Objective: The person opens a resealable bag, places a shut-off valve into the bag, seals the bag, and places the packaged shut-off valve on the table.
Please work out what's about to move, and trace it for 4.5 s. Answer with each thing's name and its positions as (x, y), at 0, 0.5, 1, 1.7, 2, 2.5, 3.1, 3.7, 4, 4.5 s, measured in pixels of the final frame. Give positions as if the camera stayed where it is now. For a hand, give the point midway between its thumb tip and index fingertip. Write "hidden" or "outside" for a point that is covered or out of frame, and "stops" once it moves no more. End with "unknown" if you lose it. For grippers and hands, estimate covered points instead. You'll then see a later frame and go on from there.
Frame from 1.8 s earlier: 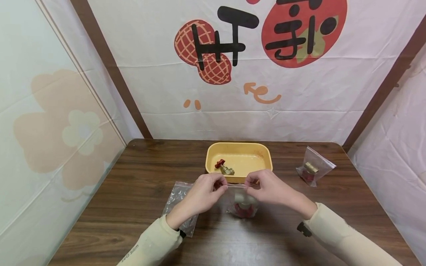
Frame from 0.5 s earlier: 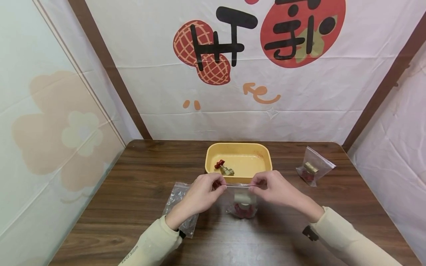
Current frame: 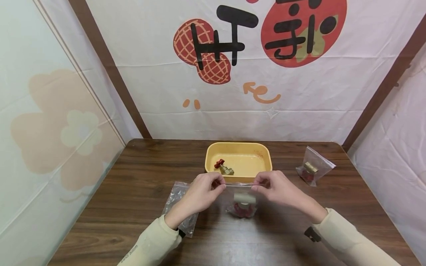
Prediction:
right hand: (244, 189) (248, 189) (252, 188) (227, 189) (220, 187) (232, 190) (243, 190) (236, 190) (237, 190) (242, 190)

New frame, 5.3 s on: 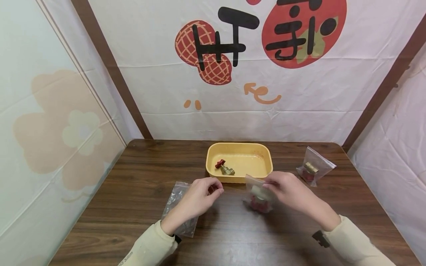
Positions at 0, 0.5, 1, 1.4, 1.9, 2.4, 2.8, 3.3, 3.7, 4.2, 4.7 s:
clear zip bag containing a red-handled valve: (260, 197) (272, 192) (280, 187) (285, 181) (290, 175) (295, 173) (298, 171) (299, 170) (302, 167) stops
empty clear zip bag: (180, 205) (180, 205) (180, 205) (180, 205) (180, 205) (180, 205) (180, 205) (180, 205) (180, 205) (180, 205) (187, 210)
left hand: (214, 190) (214, 191) (213, 191) (213, 192) (212, 192) (212, 193) (213, 193) (212, 193) (211, 194) (206, 193) (187, 194)
right hand: (255, 186) (267, 182) (276, 178) (283, 173) (288, 167) (293, 164) (296, 162) (297, 161) (299, 159) (289, 162) (275, 173)

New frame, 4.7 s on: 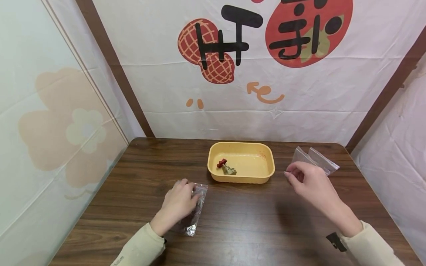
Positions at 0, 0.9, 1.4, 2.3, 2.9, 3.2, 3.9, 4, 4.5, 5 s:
empty clear zip bag: (188, 209) (192, 208) (194, 208) (195, 209) (195, 209) (196, 209) (212, 217) (215, 218) (221, 218) (223, 220)
left hand: (189, 193) (189, 195) (193, 197) (179, 197) (181, 197) (178, 200) (193, 201) (195, 202) (204, 198) (208, 198)
right hand: (277, 173) (270, 186) (269, 188) (269, 188) (269, 188) (268, 189) (265, 192) (264, 193) (262, 196) (261, 197)

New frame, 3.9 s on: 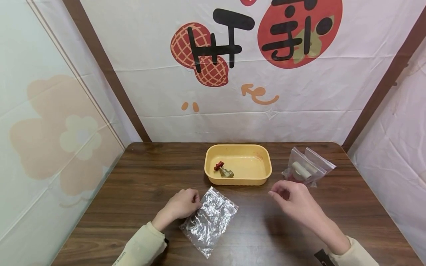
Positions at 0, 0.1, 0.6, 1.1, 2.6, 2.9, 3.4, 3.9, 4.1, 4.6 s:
empty clear zip bag: (209, 220) (212, 222) (218, 222) (220, 224) (231, 222) (233, 221) (236, 220) (238, 221) stops
left hand: (190, 205) (192, 206) (201, 202) (205, 202) (215, 202) (215, 201) (217, 201) (218, 201) stops
right hand: (261, 194) (261, 194) (258, 197) (258, 199) (253, 208) (252, 218) (252, 214) (256, 216) (253, 219) (252, 224)

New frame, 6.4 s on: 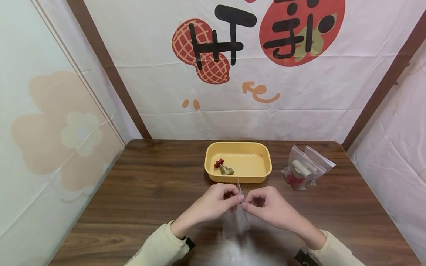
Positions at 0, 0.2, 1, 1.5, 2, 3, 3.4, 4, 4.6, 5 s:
right hand: (236, 208) (234, 208) (233, 204) (231, 205) (232, 205) (236, 204) (235, 202) (231, 200) (236, 201) (232, 198)

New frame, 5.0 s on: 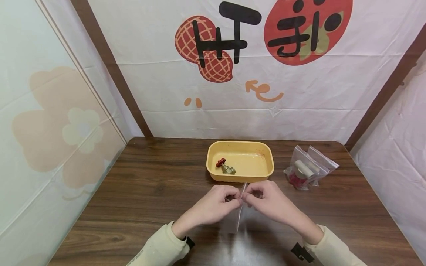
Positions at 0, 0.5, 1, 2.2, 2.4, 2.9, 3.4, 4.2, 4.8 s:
empty clear zip bag: (236, 211) (235, 208) (237, 205) (239, 206) (238, 202) (234, 200) (231, 197) (236, 199) (231, 207)
left hand: (230, 203) (225, 198) (221, 196) (233, 204) (230, 197) (228, 191) (224, 188) (218, 185) (231, 186)
right hand: (234, 198) (242, 200) (246, 201) (239, 188) (238, 192) (233, 193) (239, 192) (246, 190) (235, 193)

